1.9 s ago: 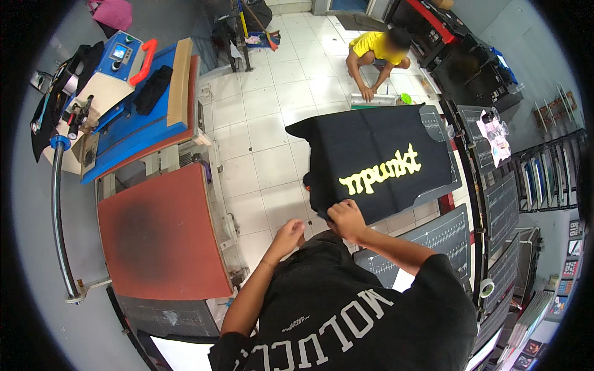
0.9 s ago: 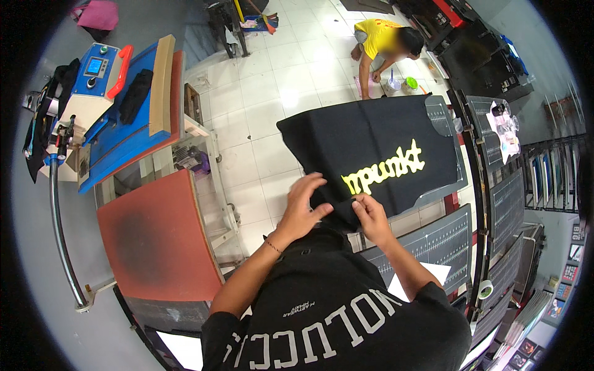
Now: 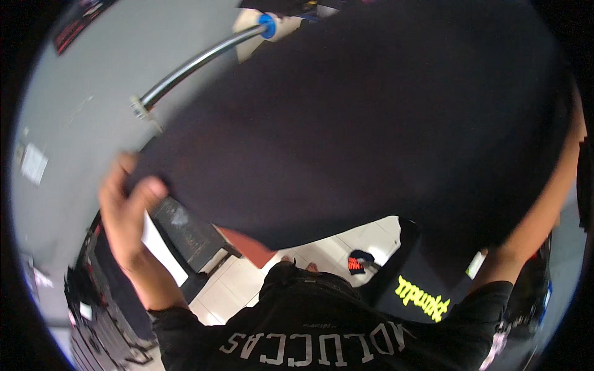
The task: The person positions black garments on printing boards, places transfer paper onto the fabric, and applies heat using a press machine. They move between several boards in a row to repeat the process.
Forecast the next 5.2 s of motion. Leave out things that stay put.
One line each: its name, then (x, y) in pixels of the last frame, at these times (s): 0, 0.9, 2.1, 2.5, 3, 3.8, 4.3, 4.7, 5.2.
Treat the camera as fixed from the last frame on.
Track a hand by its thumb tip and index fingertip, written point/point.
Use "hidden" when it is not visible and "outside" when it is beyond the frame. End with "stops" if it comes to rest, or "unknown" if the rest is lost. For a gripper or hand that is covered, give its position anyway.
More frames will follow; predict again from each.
black shirt panel with neon yellow lettering: (371, 130) (217, 167) (283, 150) stops
white transfer paper sheet: hidden hidden outside outside (223, 204) (248, 180) (269, 160) (288, 137) hidden
blue and cream heat press head with red handle: (335, 61) (335, 61) (335, 61) (335, 61) (335, 61) (328, 66) (327, 74) (325, 79) (320, 80)
left hand: (173, 175)/(157, 163) (160, 283)/(151, 281) outside outside (254, 232)/(264, 216) (246, 240)/(269, 226) (273, 222)/(288, 202) (320, 190)/(312, 159) (307, 202)/(288, 188)

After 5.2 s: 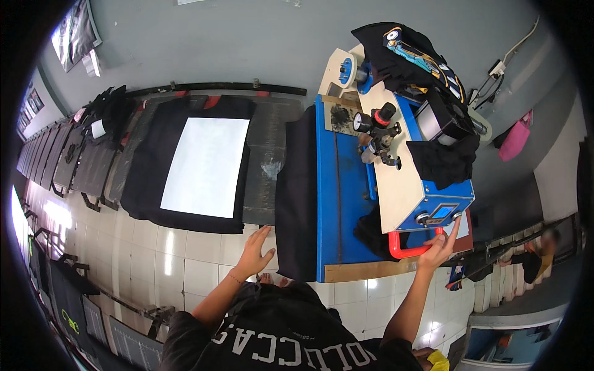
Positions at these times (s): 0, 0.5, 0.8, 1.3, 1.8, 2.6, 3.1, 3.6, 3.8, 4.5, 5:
white transfer paper sheet: (205, 167) (205, 167) (205, 167) (206, 162) (222, 156) (224, 79) (197, 123) (173, 295) (176, 358) outside outside
blue and cream heat press head with red handle: (385, 167) (382, 167) (376, 156) stops
left hand: (273, 250)/(269, 227) (213, 232)/(206, 223) (180, 216)/(177, 216) (184, 212)/(185, 208) (189, 209)/(192, 209) (238, 76)/(236, 75) (183, 149)/(188, 148) (156, 341)/(161, 336) outside outside outside
right hand: (442, 237)/(459, 217) (441, 234)/(456, 217) (398, 264)/(394, 250) (189, 208)/(192, 204) (236, 143)/(240, 144) (237, 44)/(240, 43) (183, 153)/(183, 146) (210, 275)/(212, 266) (214, 295)/(213, 286) (230, 297)/(225, 285) (233, 300)/(228, 288)

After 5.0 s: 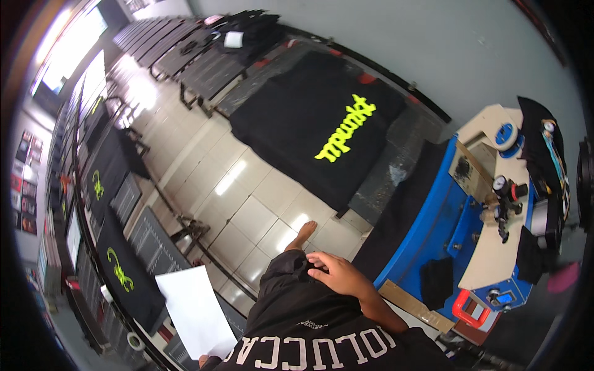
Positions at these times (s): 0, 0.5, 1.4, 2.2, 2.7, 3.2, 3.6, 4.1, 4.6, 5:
left hand: (186, 343)/(180, 343) (304, 153)/(302, 136) (384, 109)/(379, 95) (396, 219)/(402, 209) outside (356, 242)/(353, 234) (353, 248)/(356, 249) stops
right hand: (311, 271)/(311, 257) (470, 331)/(465, 318) (458, 360)/(461, 349) (470, 324)/(462, 317) (470, 310)/(465, 307) (471, 314)/(466, 307) stops

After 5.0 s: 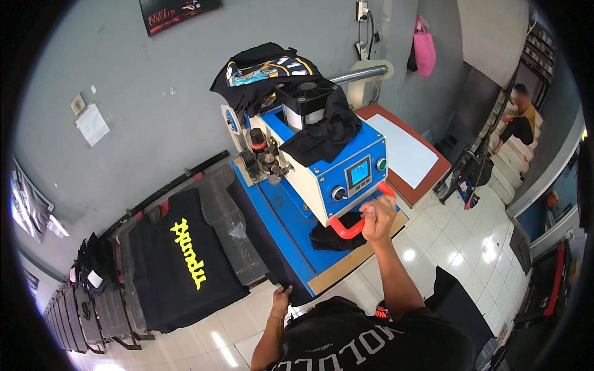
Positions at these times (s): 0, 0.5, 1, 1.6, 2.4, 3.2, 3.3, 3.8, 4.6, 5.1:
black shirt panel with neon yellow lettering: (263, 241) (263, 241) (263, 241) (310, 222) (308, 209) (172, 249) (160, 252) (104, 272) (137, 283) (142, 285)
white transfer paper sheet: hidden hidden (320, 246) (320, 246) (324, 200) (211, 230) (190, 235) (123, 248) (164, 273) (154, 279)
blue and cream heat press head with red handle: (297, 185) (297, 186) (331, 163) (384, 129) (391, 119) stops
left hand: (291, 286)/(294, 288) (290, 289)/(293, 292) (287, 291)/(289, 292) (274, 297)/(278, 298) (252, 300)/(255, 302) (77, 256)/(81, 252) (72, 239)/(75, 237) (90, 302)/(95, 298) (148, 332)/(153, 332) (190, 342)/(188, 343)
right hand: (372, 206)/(365, 211) (371, 214)/(366, 213) (403, 186)/(398, 188) (420, 157)/(428, 150) (394, 227)/(396, 232) (193, 121)/(194, 123) (167, 126)/(168, 127) (173, 255)/(176, 254) (240, 311)/(243, 312) (276, 331)/(285, 330)

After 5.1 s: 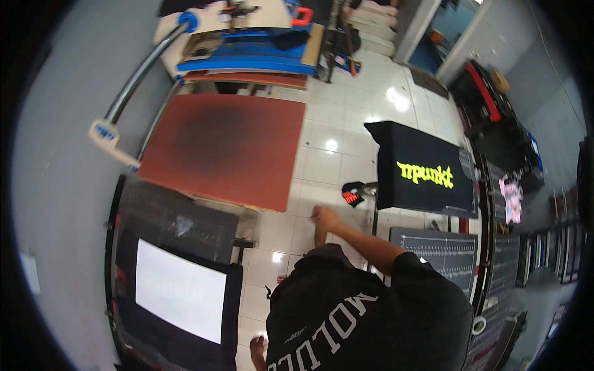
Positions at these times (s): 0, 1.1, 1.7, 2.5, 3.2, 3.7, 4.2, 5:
black shirt panel with neon yellow lettering: (422, 170) (422, 174) (425, 170) (245, 87) (158, 156) (209, 191) (221, 198) (229, 185)
left hand: (263, 329)/(263, 333) (378, 189)/(378, 197) (379, 186)/(378, 161) (88, 194)/(91, 203) (149, 337)/(132, 323) (264, 293)/(252, 287) (289, 292)/(274, 287) (367, 345)/(372, 360)
right hand: (314, 222)/(318, 215) (386, 200)/(387, 200) (414, 185)/(412, 188) outside (287, 5)/(278, 7) (293, 123)/(292, 125) (310, 128)/(307, 130) (286, 154)/(283, 156)

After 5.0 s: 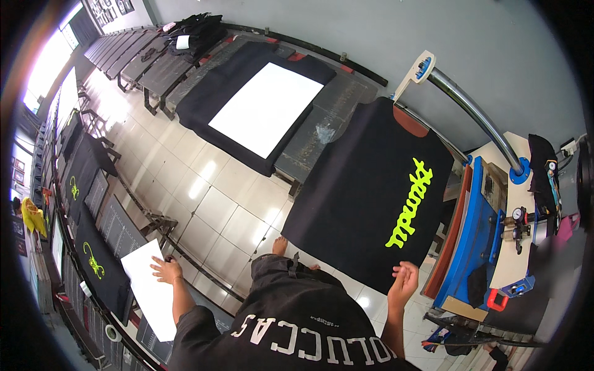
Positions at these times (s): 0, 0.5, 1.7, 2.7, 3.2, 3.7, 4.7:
white transfer paper sheet: (151, 288) (214, 172) (412, 218) (427, 233) (446, 236) hidden hidden
blue and cream heat press head with red handle: (509, 237) (509, 237) (501, 239) (501, 246) (496, 239) (497, 243) (513, 234)
left hand: (171, 263)/(153, 257) (235, 181)/(238, 168) (347, 220)/(357, 227) (375, 254)/(389, 248) (407, 280)/(426, 263) (399, 266)/(402, 254) (316, 195)/(313, 191)
right hand: (403, 268)/(402, 264) (401, 269)/(400, 266) (493, 287)/(493, 290) (482, 302)/(490, 302) (503, 304)/(517, 298) (500, 304)/(513, 299) (429, 289)/(425, 282)

